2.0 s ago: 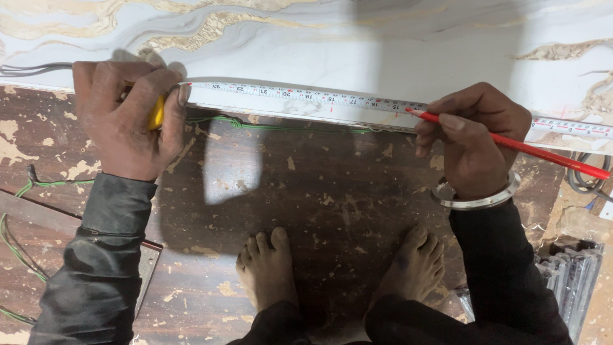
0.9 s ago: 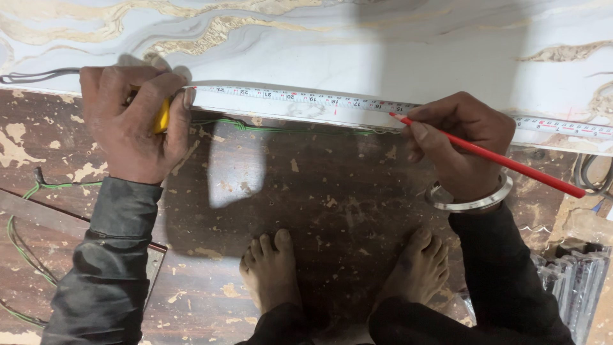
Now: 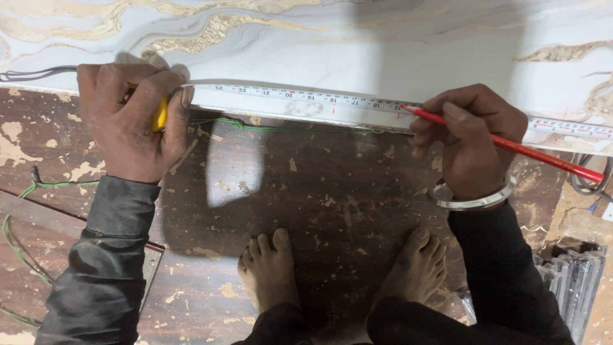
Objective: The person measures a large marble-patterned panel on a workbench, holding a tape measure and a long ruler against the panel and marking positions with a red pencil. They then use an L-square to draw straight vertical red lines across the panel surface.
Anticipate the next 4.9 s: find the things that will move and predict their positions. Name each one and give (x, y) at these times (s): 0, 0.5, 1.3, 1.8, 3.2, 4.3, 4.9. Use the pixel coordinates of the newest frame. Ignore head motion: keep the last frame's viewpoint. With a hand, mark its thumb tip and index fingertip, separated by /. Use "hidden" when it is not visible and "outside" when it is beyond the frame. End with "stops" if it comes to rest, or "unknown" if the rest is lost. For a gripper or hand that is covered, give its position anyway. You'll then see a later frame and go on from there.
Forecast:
red pencil: (503, 143) (510, 136) (500, 144) (498, 145) (513, 135) (512, 158) (515, 156)
right hand: (456, 106)/(435, 111) (472, 107)/(449, 117) (445, 109)/(429, 114) (448, 109)/(429, 112) (501, 95)/(455, 121) (439, 124)/(439, 119) (443, 121)/(438, 118)

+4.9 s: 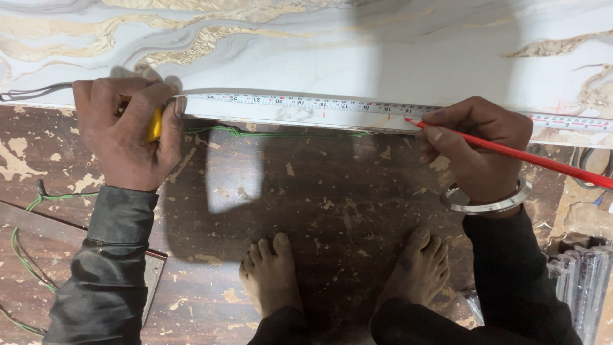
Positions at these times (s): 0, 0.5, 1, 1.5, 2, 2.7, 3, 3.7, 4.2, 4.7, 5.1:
red pencil: (511, 151) (509, 151) (509, 150) (509, 149) (509, 148) (508, 148) (508, 147) (511, 147) (513, 156) (426, 220) (498, 199)
right hand: (437, 120)/(432, 117) (437, 119)/(432, 117) (438, 117)/(434, 114) (438, 116)/(433, 114) (436, 117)/(432, 113) (432, 115)/(430, 111) (433, 114)/(430, 109) (441, 119)/(436, 118) (441, 126)/(436, 129) (375, 201)/(365, 202) (422, 160)/(417, 160)

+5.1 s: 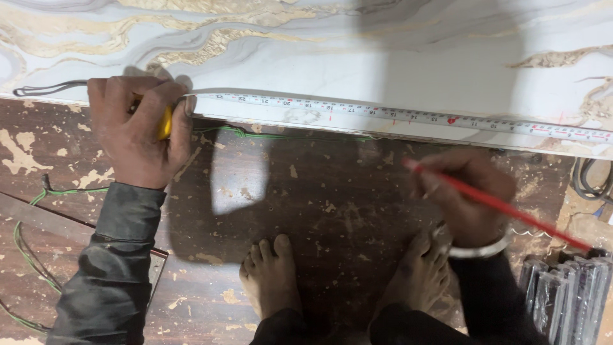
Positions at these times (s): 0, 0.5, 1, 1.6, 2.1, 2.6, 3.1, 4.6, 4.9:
red pencil: (500, 206) (511, 162) (509, 160) (509, 160) (485, 204) (474, 210) (478, 209) (483, 162) (476, 157)
right hand: (425, 166)/(420, 165) (436, 128)/(435, 129) (433, 125)/(432, 124) (432, 126)/(432, 126) (420, 176)/(417, 176) (411, 182)/(408, 177) (415, 180)/(413, 175) (414, 126)/(412, 122) (408, 121)/(406, 116)

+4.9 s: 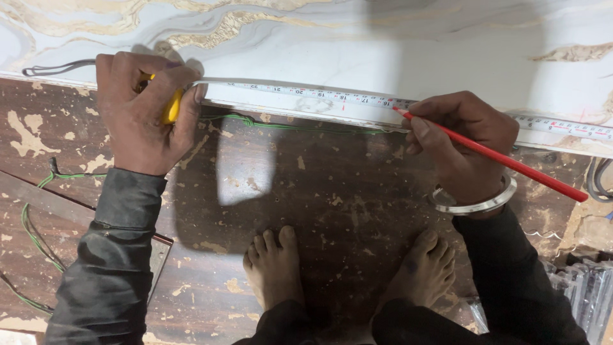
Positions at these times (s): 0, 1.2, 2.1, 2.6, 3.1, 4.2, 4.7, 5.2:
red pencil: (490, 153) (515, 142) (491, 158) (488, 155) (486, 150) (495, 142) (520, 136) (522, 138)
right hand: (421, 115)/(419, 109) (475, 113)/(455, 117) (423, 119)/(420, 116) (405, 122)/(412, 116) (403, 114)/(411, 116) (417, 108)/(419, 113) (464, 105)/(460, 109) (478, 87)/(455, 98)

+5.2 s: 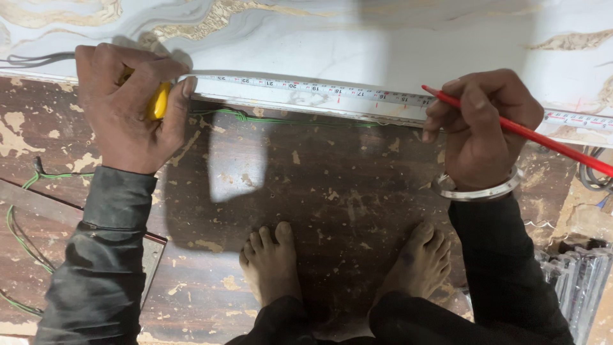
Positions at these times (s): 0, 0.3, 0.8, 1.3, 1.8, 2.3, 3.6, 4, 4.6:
red pencil: (519, 129) (488, 184) (397, 195) (385, 184) (405, 214) (403, 219) (394, 188) (398, 190) (389, 188)
left hand: (182, 83)/(178, 81) (183, 82)/(177, 75) (184, 77)/(177, 68) (185, 78)/(178, 70) (186, 80)/(178, 70) (186, 75)/(180, 67) (192, 71)/(184, 64) (192, 80)/(185, 70) (188, 83)/(183, 74)
right hand: (475, 79)/(452, 89) (460, 122)/(435, 116) (365, 151)/(367, 136) (350, 144)/(361, 120) (372, 180)/(386, 159) (370, 190)/(380, 168) (354, 156)/(368, 127) (365, 151)/(375, 127) (360, 157)/(370, 137)

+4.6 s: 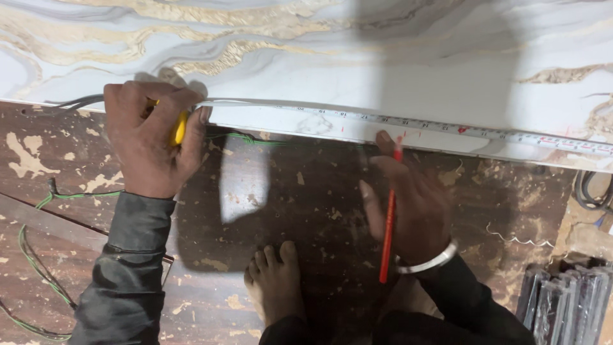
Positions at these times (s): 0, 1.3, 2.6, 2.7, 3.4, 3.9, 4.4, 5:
red pencil: (391, 209) (385, 198) (506, 180) (505, 180) (494, 172) (491, 170) stops
left hand: (201, 109)/(196, 102) (200, 113)/(193, 106) (191, 114)/(190, 104) stops
right hand: (363, 178)/(372, 160) (367, 179)/(385, 164) (445, 140)/(440, 132) (442, 139)/(437, 134) (419, 136)/(419, 136) (413, 136)/(414, 132) (415, 133)/(415, 131) (413, 135)/(413, 136)

